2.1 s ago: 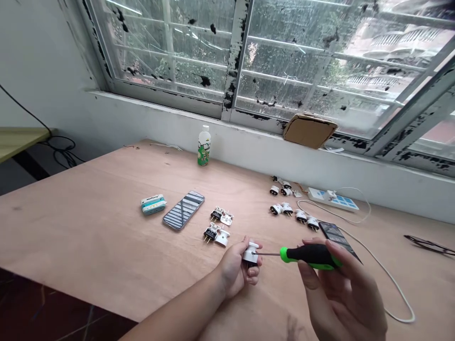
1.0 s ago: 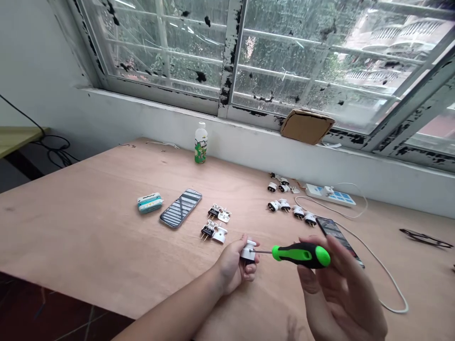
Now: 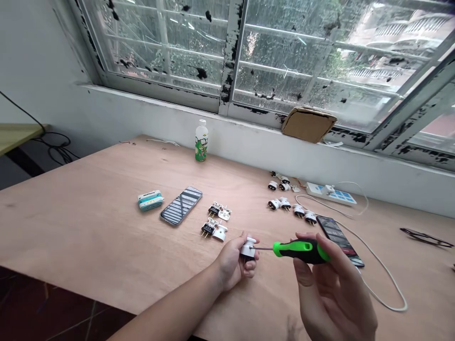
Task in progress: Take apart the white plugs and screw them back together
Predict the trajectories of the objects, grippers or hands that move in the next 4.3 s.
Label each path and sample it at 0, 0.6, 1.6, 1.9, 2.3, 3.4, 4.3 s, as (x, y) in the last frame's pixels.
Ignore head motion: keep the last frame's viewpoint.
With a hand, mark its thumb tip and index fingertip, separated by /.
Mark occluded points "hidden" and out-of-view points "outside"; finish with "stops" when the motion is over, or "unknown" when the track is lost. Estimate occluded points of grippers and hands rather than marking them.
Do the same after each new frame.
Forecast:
green and black screwdriver: (294, 250) (300, 251) (315, 246) (310, 247) (315, 247) (271, 299) (276, 289)
white plug body with black pronged base: (247, 256) (246, 256) (246, 256) (248, 257) (250, 255) (247, 294) (251, 299)
white plug cover: (249, 247) (248, 247) (246, 239) (248, 247) (249, 241) (249, 283) (252, 290)
left hand: (245, 230)/(257, 241) (245, 229)/(256, 240) (257, 242)/(253, 236) (252, 236)/(256, 239) (260, 246)/(259, 239) (246, 263)/(262, 275) (253, 271)/(263, 286)
right hand: (299, 266)/(322, 241) (306, 262)/(332, 240) (325, 253)/(353, 235) (326, 252)/(345, 232) (328, 251)/(350, 233) (256, 291)/(249, 298) (256, 286)/(260, 291)

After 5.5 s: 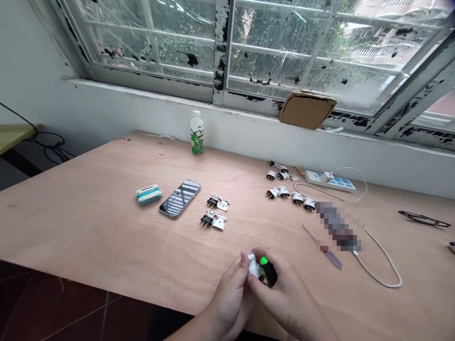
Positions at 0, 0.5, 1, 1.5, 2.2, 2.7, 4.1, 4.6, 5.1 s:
green and black screwdriver: (268, 272) (267, 262) (243, 244) (232, 244) (228, 246) (227, 249) hidden (233, 249) (245, 231)
white plug body with black pronged base: (252, 272) (245, 267) (199, 247) (196, 245) (196, 246) (196, 246) (196, 244) stops
white plug cover: (255, 266) (250, 255) (227, 246) (219, 245) (213, 242) stops
left hand: (244, 250)/(262, 255) (239, 246)/(255, 252) (205, 230)/(207, 236) (196, 228)/(196, 237) (200, 231)/(200, 236) (200, 229)/(196, 241) unknown
right hand: (253, 275)/(245, 254) (249, 258)/(247, 246) (230, 240)/(229, 244) (225, 244)/(223, 250) (220, 243)/(218, 249) (220, 248)/(217, 247) (262, 298)/(254, 305) (235, 253)/(233, 261) (237, 229)/(232, 224)

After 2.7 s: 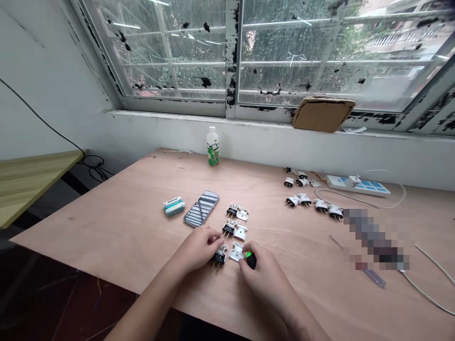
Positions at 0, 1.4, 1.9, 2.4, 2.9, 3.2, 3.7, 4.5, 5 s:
green and black screwdriver: (250, 260) hidden (256, 260) (267, 241) (263, 221) (274, 226) stops
white plug cover: (240, 232) (240, 232) (240, 232) (240, 232) (240, 232) (239, 231) (252, 238) (249, 235) (244, 234)
right hand: (243, 258)/(241, 258) (291, 314)/(284, 322) (259, 264)/(258, 273) (259, 239)/(253, 234) (262, 224)/(256, 216) (242, 237)/(239, 233) (253, 246)/(249, 225) (253, 241)/(253, 240) (262, 239)/(258, 231)

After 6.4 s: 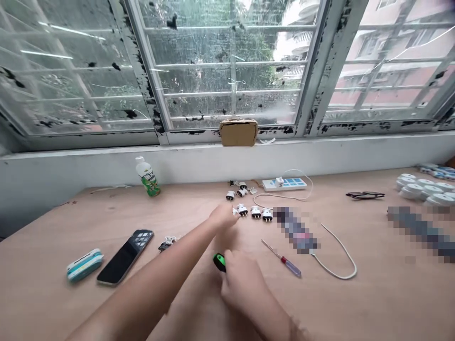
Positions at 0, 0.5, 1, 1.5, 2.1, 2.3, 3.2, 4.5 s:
green and black screwdriver: (221, 263) (287, 257) (280, 291) (259, 335) outside outside (225, 332) (198, 340)
white plug with black pronged base: (234, 212) (237, 253) (198, 317) (202, 332) (201, 330) (202, 329) (199, 328) (199, 326)
left hand: (238, 216)/(235, 210) (236, 256)/(238, 251) (208, 314)/(204, 289) (194, 312)/(206, 300) (191, 311)/(206, 298) (193, 310)/(207, 299) (190, 311)/(199, 299) (189, 310)/(200, 298)
right hand: (226, 275)/(225, 270) (287, 249)/(289, 242) (283, 292)/(288, 278) outside/(270, 328) outside/(266, 326) outside outside/(240, 327) outside/(192, 339)

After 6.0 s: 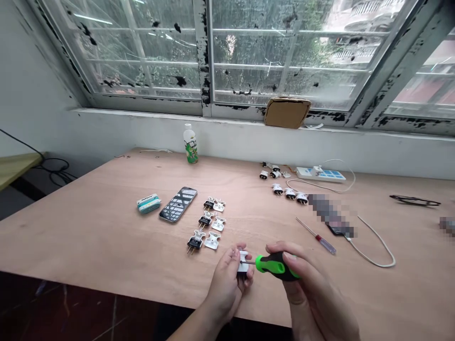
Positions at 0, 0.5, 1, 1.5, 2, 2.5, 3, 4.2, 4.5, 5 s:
green and black screwdriver: (272, 265) (276, 262) (279, 258) (284, 256) (278, 261) (276, 263) (278, 258) stops
right hand: (290, 282)/(287, 260) (290, 279)/(290, 254) (291, 274)/(296, 253) (298, 272)/(309, 247) (293, 278)/(297, 256) (288, 280)/(294, 254) (300, 278)/(288, 248) (290, 274)/(290, 253) (289, 279)/(286, 262) (290, 277)/(295, 259)

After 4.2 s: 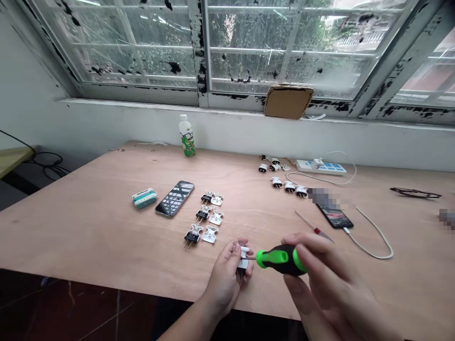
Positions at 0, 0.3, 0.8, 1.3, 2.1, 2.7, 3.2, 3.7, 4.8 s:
green and black screwdriver: (276, 260) (274, 261) (273, 259) (287, 254) (315, 247) (366, 247) (351, 246) stops
white plug with black pronged base: (242, 260) (242, 260) (242, 259) (242, 260) (239, 256) (238, 252) (238, 254) (236, 251) (249, 266)
left hand: (242, 242)/(246, 242) (241, 241)/(246, 242) (242, 242)/(246, 242) (241, 242)/(247, 242) (251, 252)/(241, 242) (251, 252)/(241, 240) (252, 255)/(243, 241) (248, 254)/(238, 238) (245, 251)/(253, 248)
right hand: (289, 272)/(289, 251) (287, 277)/(285, 260) (289, 274)/(295, 258) (297, 270)/(316, 247) (327, 253)/(361, 233) (366, 246)/(381, 250) (351, 250)/(356, 244) (264, 262)/(260, 261) (260, 282)/(242, 257)

